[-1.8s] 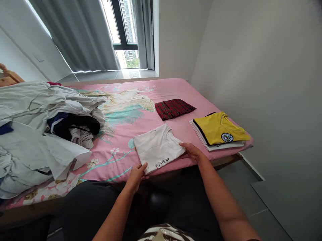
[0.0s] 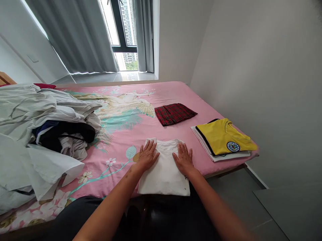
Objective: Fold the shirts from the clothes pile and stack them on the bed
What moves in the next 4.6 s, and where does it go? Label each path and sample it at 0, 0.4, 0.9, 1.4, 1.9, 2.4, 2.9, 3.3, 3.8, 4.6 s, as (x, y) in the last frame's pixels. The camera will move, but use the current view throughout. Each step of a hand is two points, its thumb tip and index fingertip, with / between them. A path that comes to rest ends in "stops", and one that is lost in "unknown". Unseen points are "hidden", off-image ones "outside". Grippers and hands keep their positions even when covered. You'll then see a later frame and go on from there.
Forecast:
white T-shirt with black characters: (165, 168) (164, 167) (166, 167) (166, 168) (161, 176) (162, 170) (144, 140) (144, 143) (143, 141) (146, 145)
left hand: (157, 154)/(156, 144) (157, 150)/(154, 141) (145, 170)/(141, 161) (143, 189)/(146, 191) (147, 186)/(145, 178) (143, 167)/(148, 162) (130, 149)/(130, 146) (131, 156)/(128, 152) (145, 154)/(143, 145) (134, 133)/(134, 130)
right hand: (174, 154)/(178, 144) (175, 151)/(180, 143) (190, 170)/(193, 162) (184, 186)/(182, 182) (180, 193)/(173, 186) (178, 163)/(175, 159) (159, 132)/(159, 133) (160, 149)/(164, 152) (150, 151)/(148, 144) (153, 130)/(153, 126)

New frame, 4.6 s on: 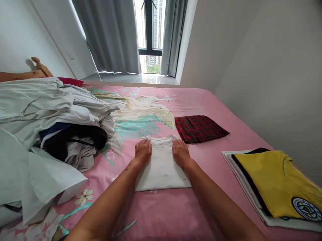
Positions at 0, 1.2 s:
left hand: (151, 145)/(151, 141) (150, 175)/(146, 163)
right hand: (174, 145)/(174, 140) (177, 175)/(177, 162)

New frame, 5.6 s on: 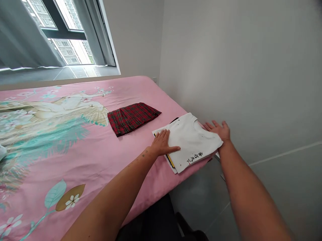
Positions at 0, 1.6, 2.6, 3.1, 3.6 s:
white T-shirt with black characters: (190, 141) hidden (146, 156) stops

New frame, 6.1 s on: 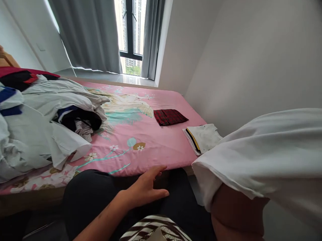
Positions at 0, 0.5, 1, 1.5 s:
white T-shirt with faint print: hidden (250, 184) (153, 136) (139, 142)
left hand: (166, 193)/(166, 167) (169, 193)/(167, 195) (117, 153)/(115, 151) (126, 167)/(128, 160)

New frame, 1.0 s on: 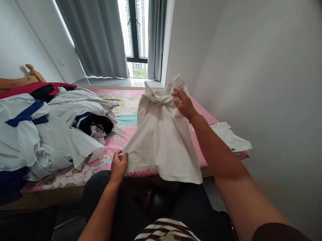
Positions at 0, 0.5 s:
white T-shirt with faint print: (162, 137) (148, 143)
left hand: (128, 154)/(126, 152) (137, 168)/(139, 161)

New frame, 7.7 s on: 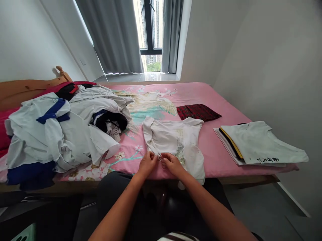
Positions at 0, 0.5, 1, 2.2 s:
white T-shirt with faint print: (175, 144) (175, 147) (175, 149) (185, 157)
left hand: (158, 156)/(155, 158) (150, 155)/(147, 156) (148, 159)/(146, 159) (148, 153)/(152, 152)
right hand: (163, 159)/(160, 156) (157, 158)/(157, 156) (158, 166)/(158, 166) (236, 217)/(238, 218)

